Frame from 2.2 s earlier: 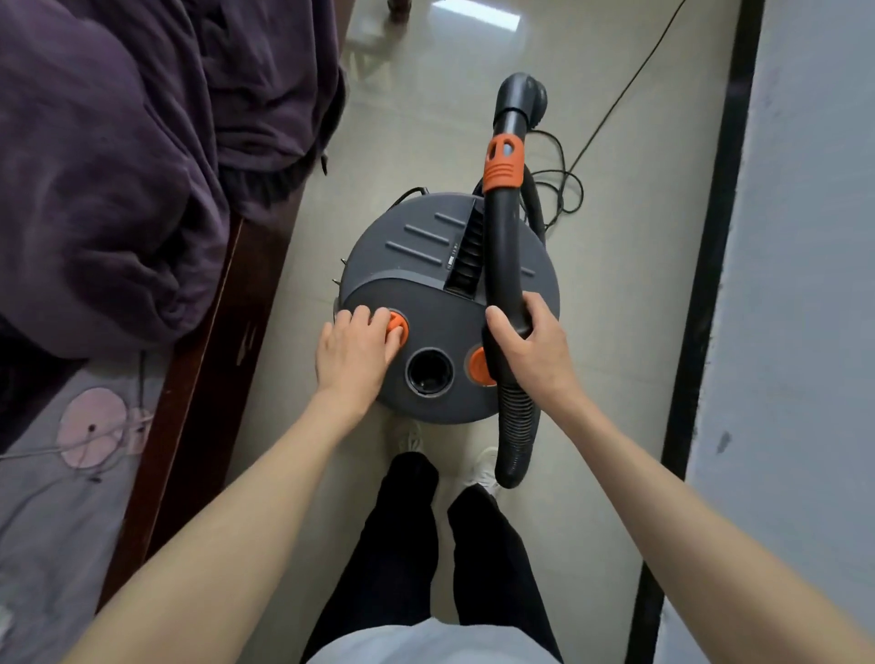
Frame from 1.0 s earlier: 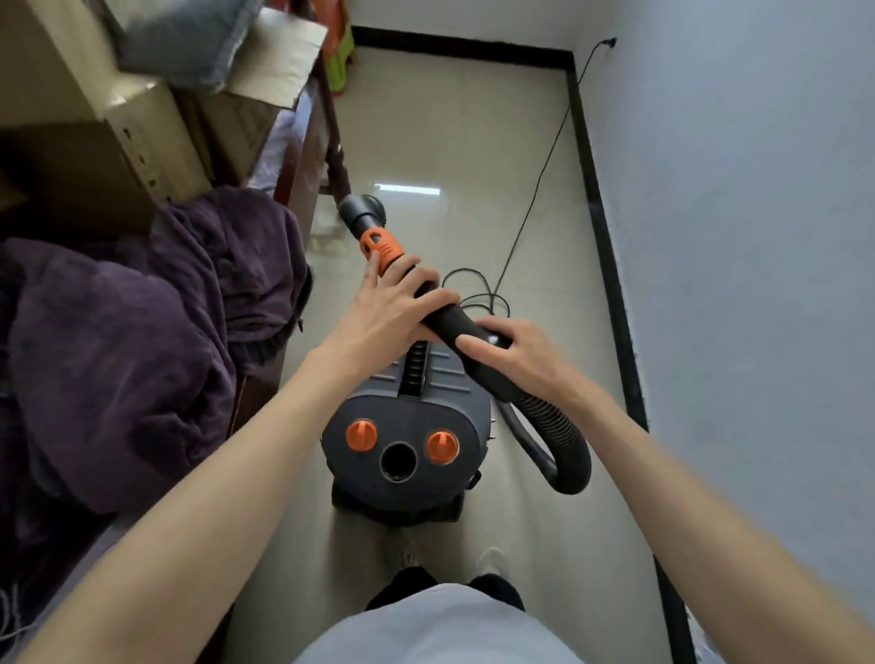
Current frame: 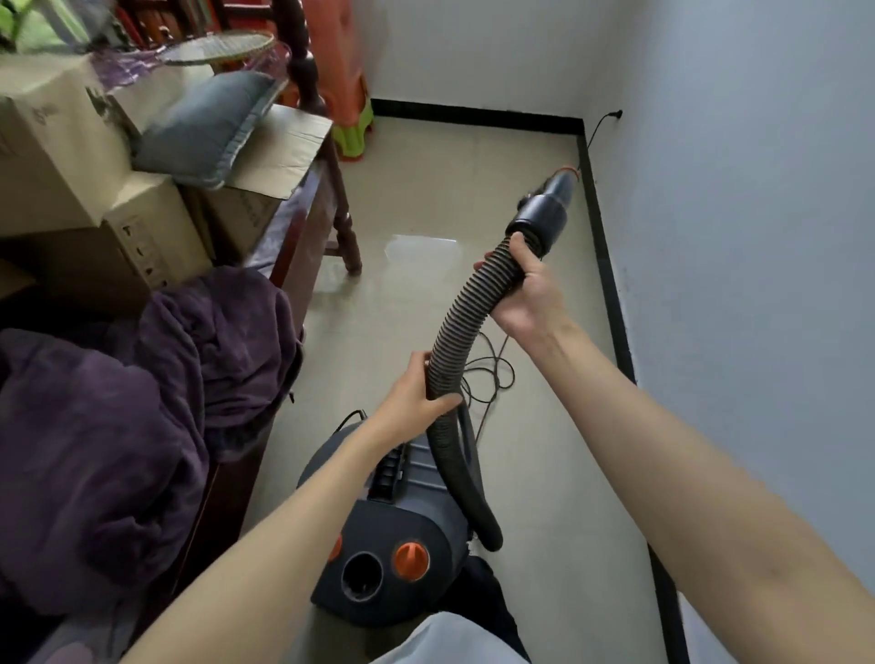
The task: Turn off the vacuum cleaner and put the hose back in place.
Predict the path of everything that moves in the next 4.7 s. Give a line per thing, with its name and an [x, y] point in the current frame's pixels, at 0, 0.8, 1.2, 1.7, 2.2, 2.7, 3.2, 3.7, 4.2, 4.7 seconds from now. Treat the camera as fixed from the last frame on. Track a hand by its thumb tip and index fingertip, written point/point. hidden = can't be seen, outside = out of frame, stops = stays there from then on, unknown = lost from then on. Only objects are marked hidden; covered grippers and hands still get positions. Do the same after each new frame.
black ribbed vacuum hose with nozzle: [479, 294] [345, 311] [305, 297] [262, 303] [312, 413] [379, 403] [412, 410] [415, 414] [414, 414] [430, 417]
left hand: [461, 394]/[442, 355] [314, 342]/[327, 302] [288, 333]/[283, 297] [213, 325]/[218, 304] [264, 456]/[265, 421] [360, 403]/[360, 385] [402, 402]/[402, 392] [408, 404]/[402, 399] [406, 405]/[398, 400] [430, 356]/[416, 324]
right hand: [505, 236]/[496, 251] [401, 335]/[401, 280] [374, 300]/[378, 278] [323, 317]/[340, 319] [337, 411]/[359, 408] [394, 411]/[409, 403] [426, 413]/[433, 421] [424, 415]/[429, 417] [422, 415]/[429, 420] [469, 369]/[474, 336]

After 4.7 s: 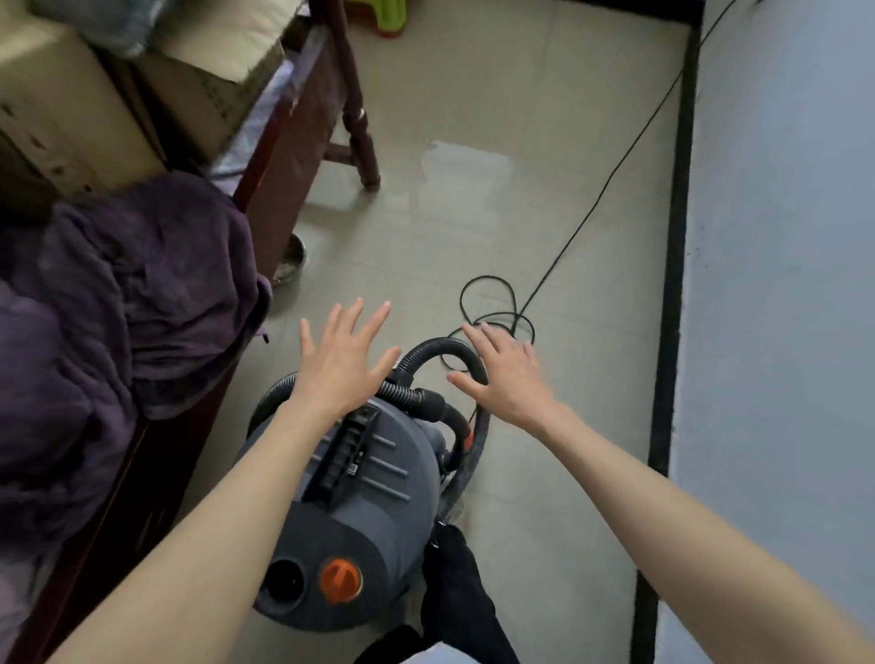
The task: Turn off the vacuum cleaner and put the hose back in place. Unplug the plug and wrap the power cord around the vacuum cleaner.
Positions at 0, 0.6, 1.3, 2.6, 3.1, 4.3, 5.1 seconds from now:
black power cord with plug: [513, 312] [513, 312] [513, 312] [513, 312] [513, 312] outside outside
left hand: [394, 345]/[384, 296] [634, 290]/[629, 184] outside outside outside outside outside
right hand: [447, 368]/[465, 319] [763, 333]/[850, 219] outside outside outside outside outside

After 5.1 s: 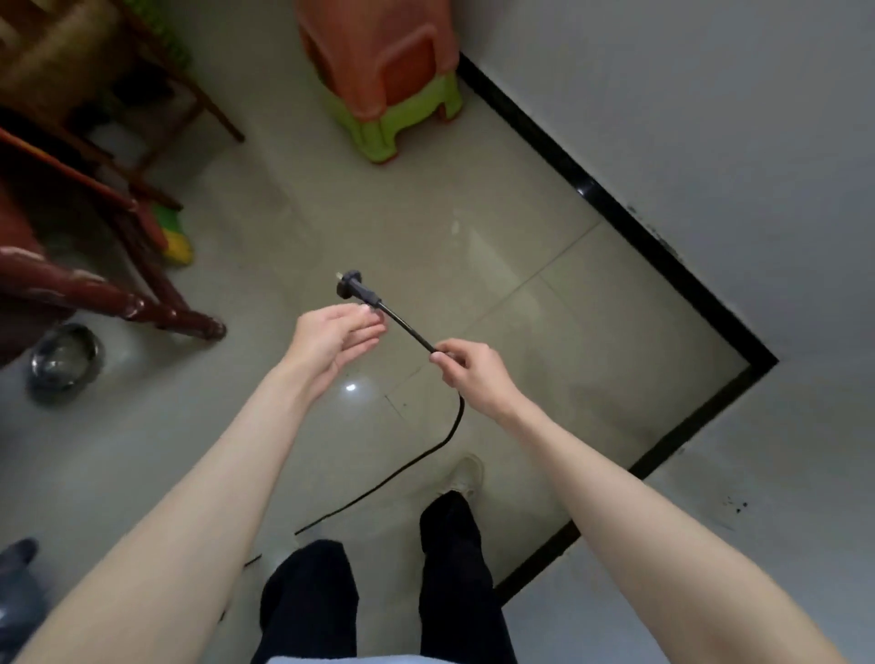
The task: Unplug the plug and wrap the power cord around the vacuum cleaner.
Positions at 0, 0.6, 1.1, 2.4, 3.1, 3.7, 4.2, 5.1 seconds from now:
black power cord with plug: [431, 349] outside outside hidden outside hidden hidden hidden
left hand: [370, 312]/[375, 310] outside outside unknown
right hand: [434, 356]/[431, 363] outside outside outside outside unknown

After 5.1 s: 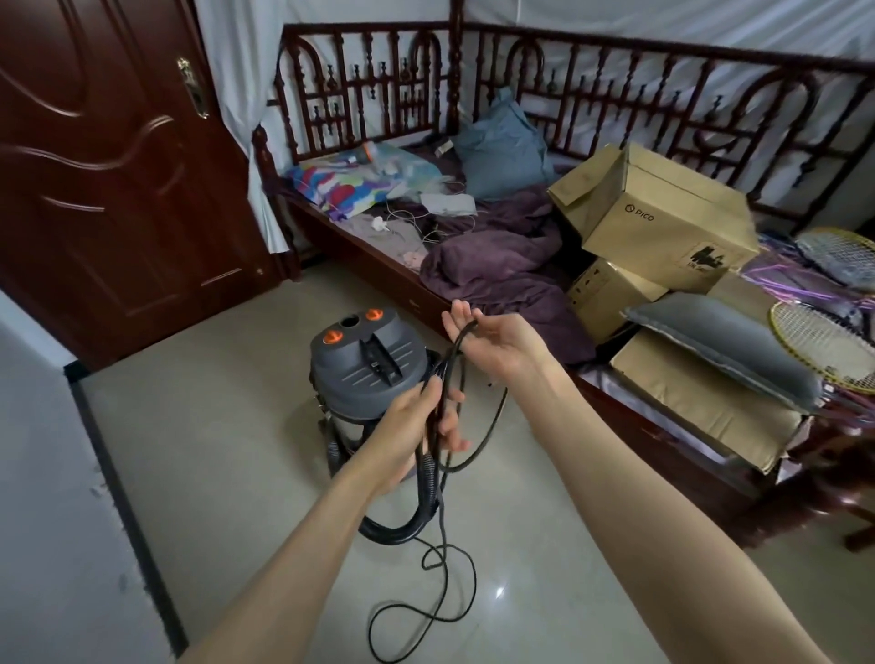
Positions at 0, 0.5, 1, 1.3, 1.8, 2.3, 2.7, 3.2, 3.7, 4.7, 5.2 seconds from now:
black power cord with plug: [447, 390] [406, 336] [320, 382] [417, 403] [395, 347] [333, 313] [396, 435] [367, 427] [372, 492] [85, 420] [127, 248]
left hand: [439, 380]/[459, 402] [389, 256]/[403, 284] [351, 319]/[356, 347] [404, 408]/[412, 424] [385, 287]/[387, 322] [298, 220]/[304, 262] [385, 394]/[400, 400] [363, 359]/[377, 383] [368, 444]/[371, 468] [53, 359]/[53, 380] [128, 249]/[139, 256]
right hand: [466, 324]/[470, 306] [408, 486]/[391, 470] [501, 447]/[526, 453] [472, 330]/[483, 316] [448, 462]/[440, 461] [498, 448]/[506, 478] [454, 360]/[456, 350] [436, 424]/[421, 423] [428, 534]/[433, 535] [201, 394]/[196, 402] [175, 206]/[158, 200]

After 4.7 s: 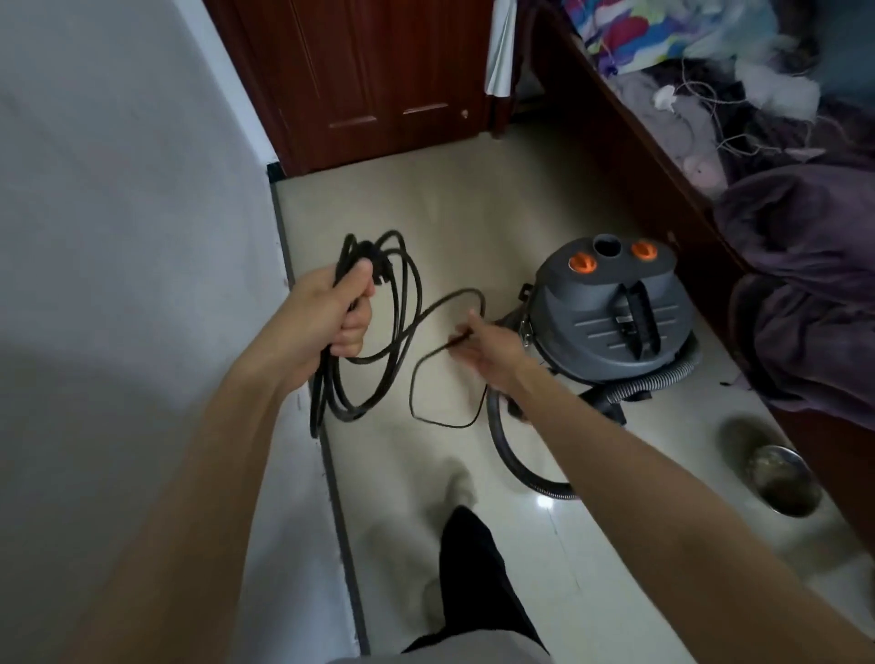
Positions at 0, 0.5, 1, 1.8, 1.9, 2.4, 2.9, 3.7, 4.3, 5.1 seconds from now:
black power cord with plug: [366, 329] [426, 71] outside outside outside outside outside outside [785, 164] [639, 283]
left hand: [371, 259]/[370, 293] [429, 73]/[435, 88] outside/[484, 7] outside outside outside outside outside [755, 160]/[781, 175] [589, 252]/[614, 270]
right hand: [464, 317]/[460, 329] [503, 12]/outside outside [496, 106]/[499, 132] [510, 103]/[521, 130] [579, 117]/[570, 142] [720, 15]/outside outside [773, 211]/[755, 233] [608, 283]/[621, 304]

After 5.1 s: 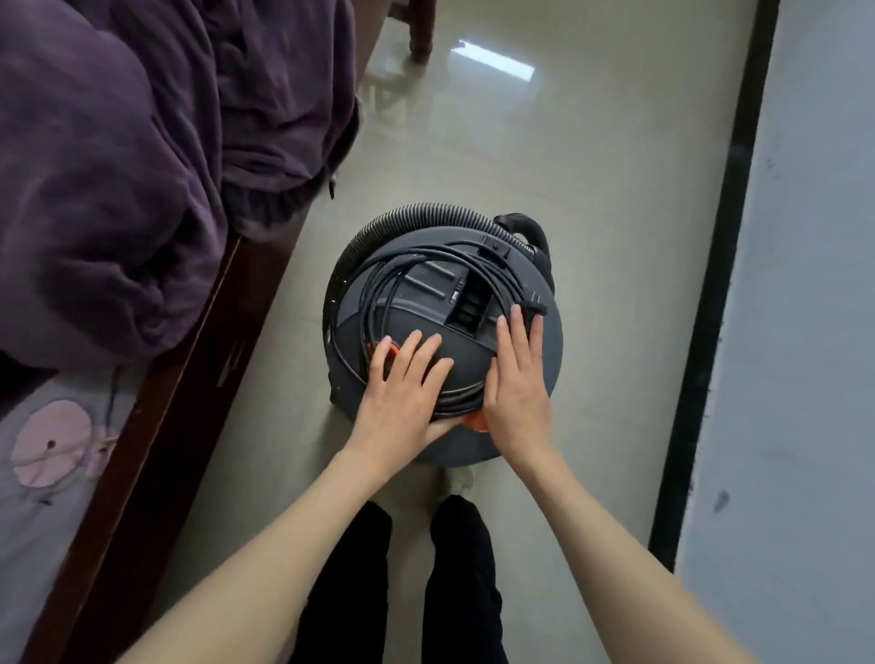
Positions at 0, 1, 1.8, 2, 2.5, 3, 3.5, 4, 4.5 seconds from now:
grey canister vacuum cleaner: [444, 335] [479, 272] [580, 50] outside outside outside outside outside outside
black power cord with plug: [437, 326] [481, 233] outside outside outside outside outside outside outside
left hand: [451, 424]/[434, 373] [450, 262]/[468, 226] outside outside outside outside outside outside outside
right hand: [494, 354]/[505, 315] [502, 268]/[527, 245] [607, 10]/outside outside outside outside outside outside outside

